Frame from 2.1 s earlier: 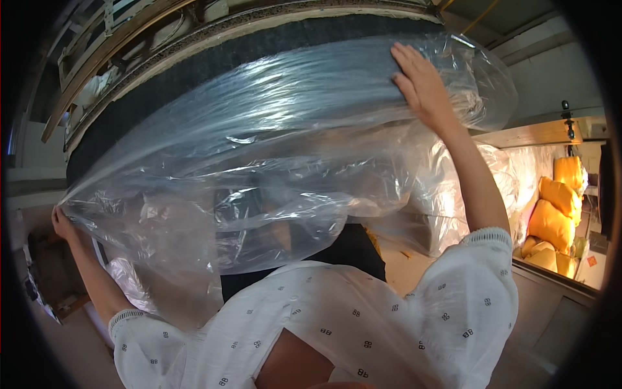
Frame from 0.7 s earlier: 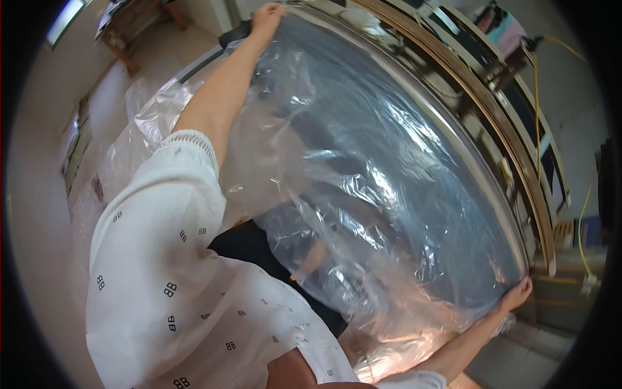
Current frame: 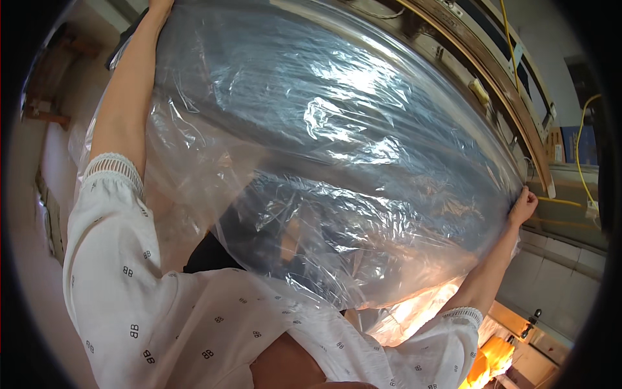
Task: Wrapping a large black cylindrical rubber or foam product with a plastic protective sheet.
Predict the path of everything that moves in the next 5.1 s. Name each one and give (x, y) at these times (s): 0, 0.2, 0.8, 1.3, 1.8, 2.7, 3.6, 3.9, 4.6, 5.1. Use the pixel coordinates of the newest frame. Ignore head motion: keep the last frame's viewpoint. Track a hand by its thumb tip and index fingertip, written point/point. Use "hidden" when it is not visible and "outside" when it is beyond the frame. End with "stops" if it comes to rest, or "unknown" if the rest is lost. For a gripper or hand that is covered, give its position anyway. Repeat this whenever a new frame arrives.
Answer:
large clear plastic sheet: (316, 160) (326, 165) (333, 174) (355, 185) (410, 236) (378, 216) (338, 207) (332, 160) (335, 146) (342, 148)
left hand: outside outside outside (291, 31)/(292, 17) (359, 89)/(350, 85) (300, 99)/(295, 92) (145, 99)/(151, 93) (228, 3)/(228, 4) outside outside
right hand: (526, 187)/(526, 192) (528, 194)/(528, 201) (532, 212)/(525, 209) (458, 287)/(474, 287) (512, 271)/(508, 267) (497, 219)/(504, 218) (520, 166)/(516, 164) (504, 157)/(503, 159) (508, 152)/(510, 163) (520, 162)/(512, 166)

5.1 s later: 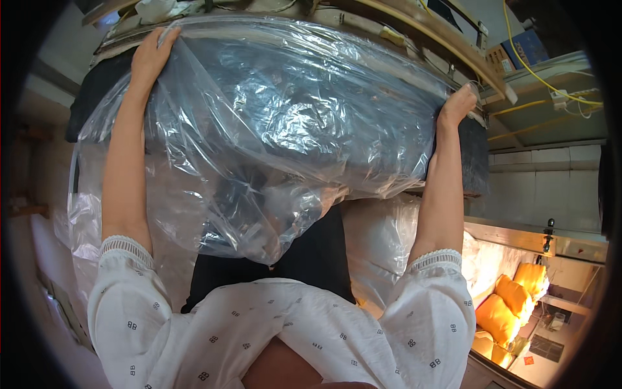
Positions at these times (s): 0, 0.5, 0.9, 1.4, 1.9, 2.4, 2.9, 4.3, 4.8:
large clear plastic sheet: (282, 136) (255, 181) (247, 195) (188, 288) (155, 251) (204, 207) (189, 210) (181, 255) (181, 255)
left hand: (164, 29)/(158, 33) (200, 169)/(192, 155) (181, 210)/(180, 198) outside (130, 220)/(134, 208) (206, 188)/(195, 184) (228, 177)/(227, 178) (80, 260)/(67, 251) (113, 107)/(110, 93)
right hand: (463, 83)/(459, 90) (479, 105)/(470, 102) (473, 95)/(467, 97) (473, 95)/(469, 99) (456, 119)/(461, 109) (453, 123)/(457, 114) (450, 122)/(455, 111) (455, 148)/(460, 133) (465, 167)/(461, 159)

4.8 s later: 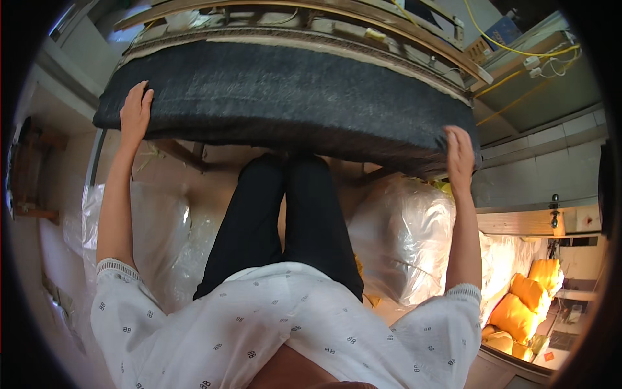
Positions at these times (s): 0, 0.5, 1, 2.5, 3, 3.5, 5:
small yellowish pad: (375, 35) (375, 37) (378, 36) (325, 25) hidden hidden (400, 48)
left hand: (148, 94)/(145, 83) (148, 74)/(146, 71) (147, 77)/(144, 73) (154, 76)/(149, 71) (157, 78)/(151, 75) (156, 74)/(152, 70) (149, 76)/(145, 71)
right hand: (452, 135)/(449, 130) (383, 40)/(387, 42) (380, 43)/(383, 38) (332, 34)/(331, 23) (160, 39)/(162, 33) (164, 36)/(164, 30) (411, 60)/(410, 49)

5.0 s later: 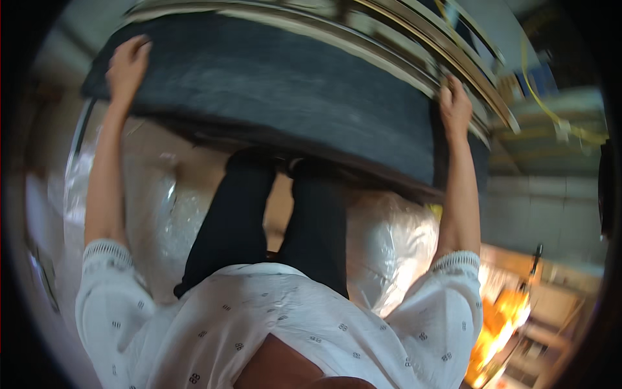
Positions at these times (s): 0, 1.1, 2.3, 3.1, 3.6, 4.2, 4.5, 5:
small yellowish pad: (443, 76) hidden (477, 113) (482, 121) (405, 42) (421, 54) stops
left hand: (149, 44)/(146, 37) (156, 49)/(150, 43) (133, 50)/(131, 44) (134, 50)/(132, 44) (144, 47)/(142, 42) (147, 33)/(143, 27) (140, 33)/(135, 24) (247, 39)/(249, 18)
right hand: (449, 89)/(450, 77) (145, 7)/(145, 3) (475, 120)/(479, 111) (481, 129)/(484, 119) (410, 48)/(408, 41) (395, 218)/(405, 210) (377, 297)/(383, 299) (372, 305)/(371, 309)

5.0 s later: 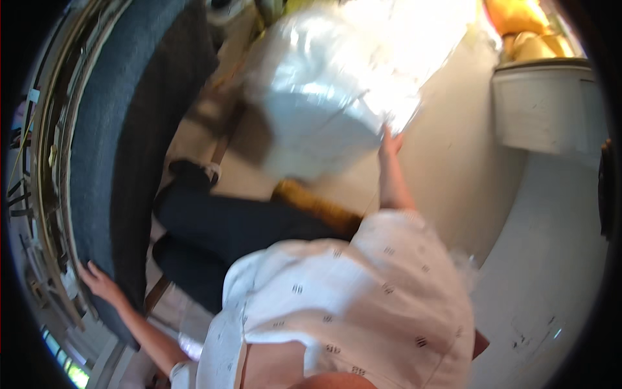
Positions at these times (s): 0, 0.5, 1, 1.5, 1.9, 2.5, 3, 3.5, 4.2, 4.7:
large clear plastic sheet: (340, 78) (352, 61) (356, 82) (351, 74) (340, 81) (338, 76) (338, 69) (349, 69) (334, 80) (316, 85)
left hand: (88, 264)/(78, 263) (82, 252)/(72, 250) (81, 254)/(71, 253) (80, 251)/(71, 249) (81, 250)/(72, 248) (79, 256)/(70, 252) (79, 263)/(72, 258) unknown
right hand: (384, 125)/(392, 125) (415, 39)/(397, 32) (391, 154)/(386, 156) (352, 117)/(351, 121) (331, 157)/(339, 165) (403, 85)/(414, 97) (406, 69)/(404, 71) (399, 82)/(401, 86) (387, 95)/(397, 89) (302, 65)/(319, 66)

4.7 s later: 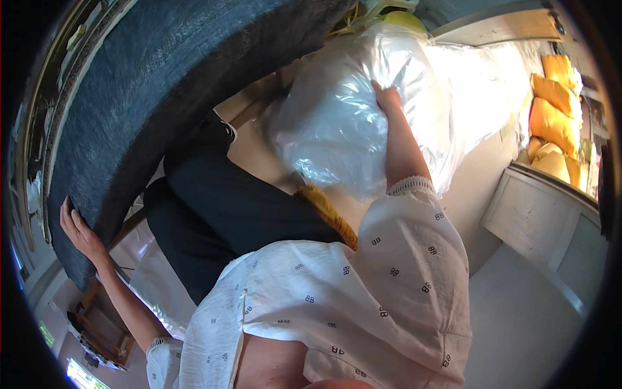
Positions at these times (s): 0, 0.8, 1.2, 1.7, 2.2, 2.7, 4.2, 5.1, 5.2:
large clear plastic sheet: (374, 107) (382, 137) (385, 159) (107, 281) (112, 261) (108, 226) (150, 123) (114, 351) (114, 351)
clear plastic sheet: hidden hidden hidden hidden hidden (133, 331) (175, 319) (165, 360) (160, 362)
left hand: (72, 213)/(66, 198) (93, 166)/(82, 153) (342, 189)/(335, 179) (54, 269)/(56, 254) (67, 236)/(61, 233) (69, 233)/(64, 236) (144, 291)/(145, 292) (160, 345)/(154, 341) (144, 340)/(136, 337)
right hand: (374, 84)/(386, 93) (444, 79)/(438, 82) (434, 61)/(429, 55) unknown

